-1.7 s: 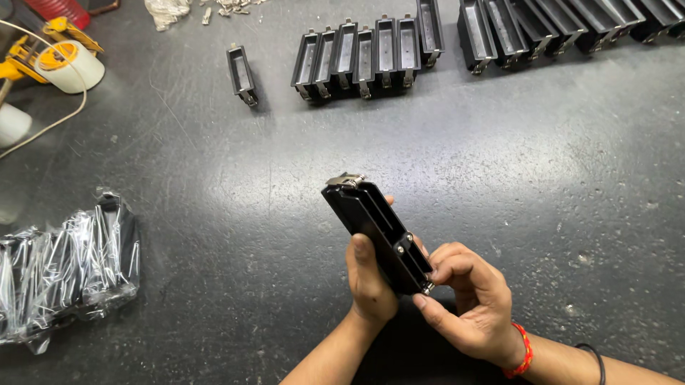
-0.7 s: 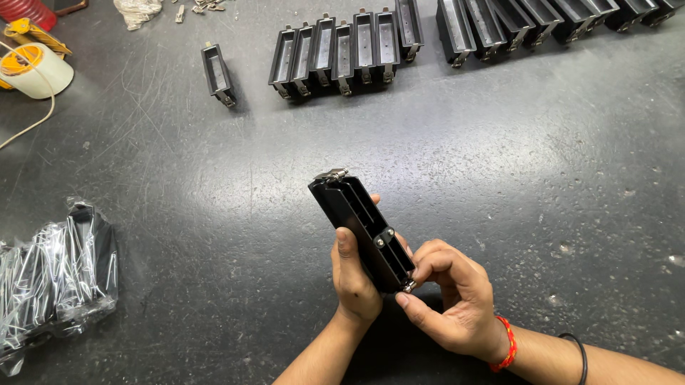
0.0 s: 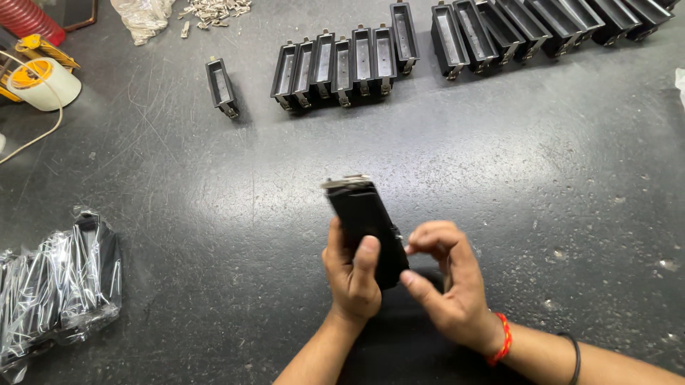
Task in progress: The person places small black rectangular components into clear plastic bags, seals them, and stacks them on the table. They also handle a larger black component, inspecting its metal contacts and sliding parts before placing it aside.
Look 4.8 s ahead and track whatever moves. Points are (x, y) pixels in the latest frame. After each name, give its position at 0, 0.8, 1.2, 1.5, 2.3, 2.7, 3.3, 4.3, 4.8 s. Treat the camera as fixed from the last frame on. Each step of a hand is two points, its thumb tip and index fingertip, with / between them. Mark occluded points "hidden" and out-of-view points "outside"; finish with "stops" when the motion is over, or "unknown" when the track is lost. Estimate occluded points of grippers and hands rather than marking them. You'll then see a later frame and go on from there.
black rectangular component with metal clips: (366, 230) (410, 288) (396, 286) (400, 285) (419, 281) (430, 246) (459, 245) (513, 312) (488, 367)
black rectangular component with metal clips: (223, 88) (223, 88) (223, 88) (223, 88) (223, 88) (223, 88) (223, 88) (410, 357) outside
left hand: (372, 241)/(372, 213) (403, 285)/(410, 263) (374, 300)/(389, 261) (375, 304)/(390, 258) (397, 298)/(404, 262) (428, 272)/(404, 229) (246, 92)/(171, 93) (439, 344)/(392, 338) (458, 381)/(425, 380)
right hand: (409, 276)/(421, 245) (456, 304)/(434, 261) (431, 315)/(496, 333) (440, 327)/(493, 332) (512, 290)/(553, 263) (436, 273)/(438, 238) (479, 273)/(489, 251) (531, 338)/(572, 307) outside

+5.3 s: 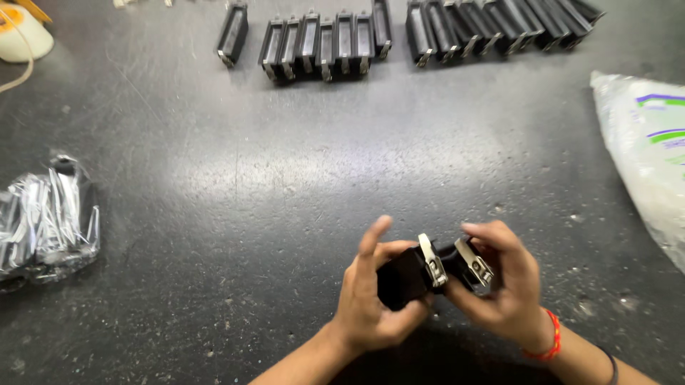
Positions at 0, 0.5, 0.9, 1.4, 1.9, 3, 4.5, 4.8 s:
black rectangular component with metal clips: (462, 265) (440, 193) (435, 196) (431, 207) (428, 188) stops
black rectangular component with metal clips: (409, 275) (390, 219) (392, 224) (391, 220) (380, 231) (372, 197) stops
small clear plastic bag: hidden hidden hidden hidden hidden hidden (397, 271) (352, 288)
left hand: (423, 301)/(396, 225) (409, 254)/(413, 223) (407, 274)/(388, 235) (411, 278)/(389, 240) (409, 281)/(387, 242) (404, 260)/(387, 214) (403, 290)/(383, 224) (401, 289)/(378, 232)
right hand: (446, 279)/(467, 235) (448, 231)/(464, 213) (437, 256)/(438, 231) (450, 254)/(452, 243) (593, 291)/(593, 280) outside (423, 218)/(434, 205) (405, 253)/(404, 248)

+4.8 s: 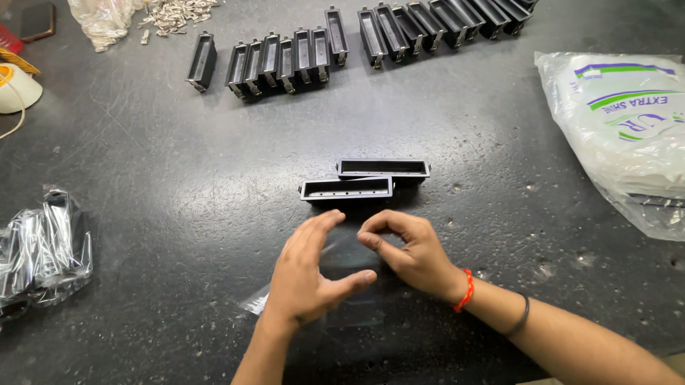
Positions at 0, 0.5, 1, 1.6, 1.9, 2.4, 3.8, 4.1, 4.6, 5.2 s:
black rectangular component with metal clips: (346, 192) (346, 192) (346, 192) (346, 192) (346, 192) (346, 192) (346, 191) (350, 185) (391, 251) (380, 331)
small clear plastic bag: (321, 276) (303, 252) (294, 277) (315, 279) (321, 275) (316, 276) (249, 274) (260, 273) (274, 297) (286, 284)
left hand: (366, 271)/(342, 223) (258, 230)/(251, 221) (349, 240)/(342, 239) (349, 237)/(353, 244) (345, 235)/(350, 240) (353, 246)/(349, 255) (307, 281)/(311, 254) (293, 303)/(284, 286) (316, 273)/(320, 258) (328, 279)/(338, 266)
right hand: (367, 238)/(367, 235) (366, 227)/(365, 228) (369, 260)/(362, 243) (363, 250)/(361, 251) (358, 245)/(366, 252) (359, 258)/(357, 254) (389, 213)/(384, 193) (380, 210)/(382, 197) (421, 310)/(423, 290) outside

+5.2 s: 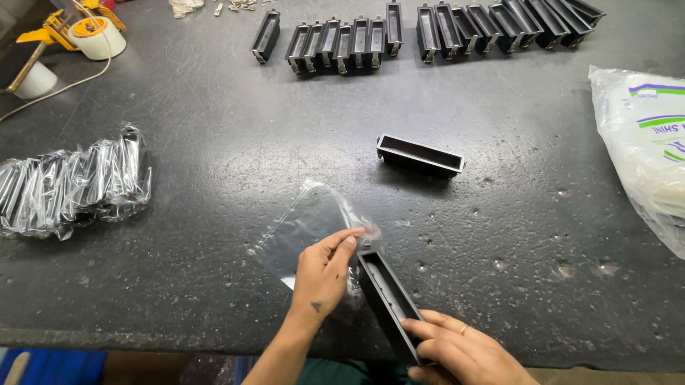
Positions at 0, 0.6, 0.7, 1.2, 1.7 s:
black rectangular component with metal clips: (390, 305) (379, 272) (394, 284) (401, 265) (368, 226)
small clear plastic bag: (312, 241) (388, 251) (393, 249) (396, 232) (348, 243)
left hand: (352, 243)/(362, 235) (420, 305)/(434, 292) (386, 276)/(394, 251) (367, 253)/(364, 248) (356, 312)/(351, 306)
right hand: (412, 373)/(429, 360) (407, 351)/(401, 329) (407, 341)/(410, 326) (398, 316)/(411, 303) (362, 277)/(369, 249)

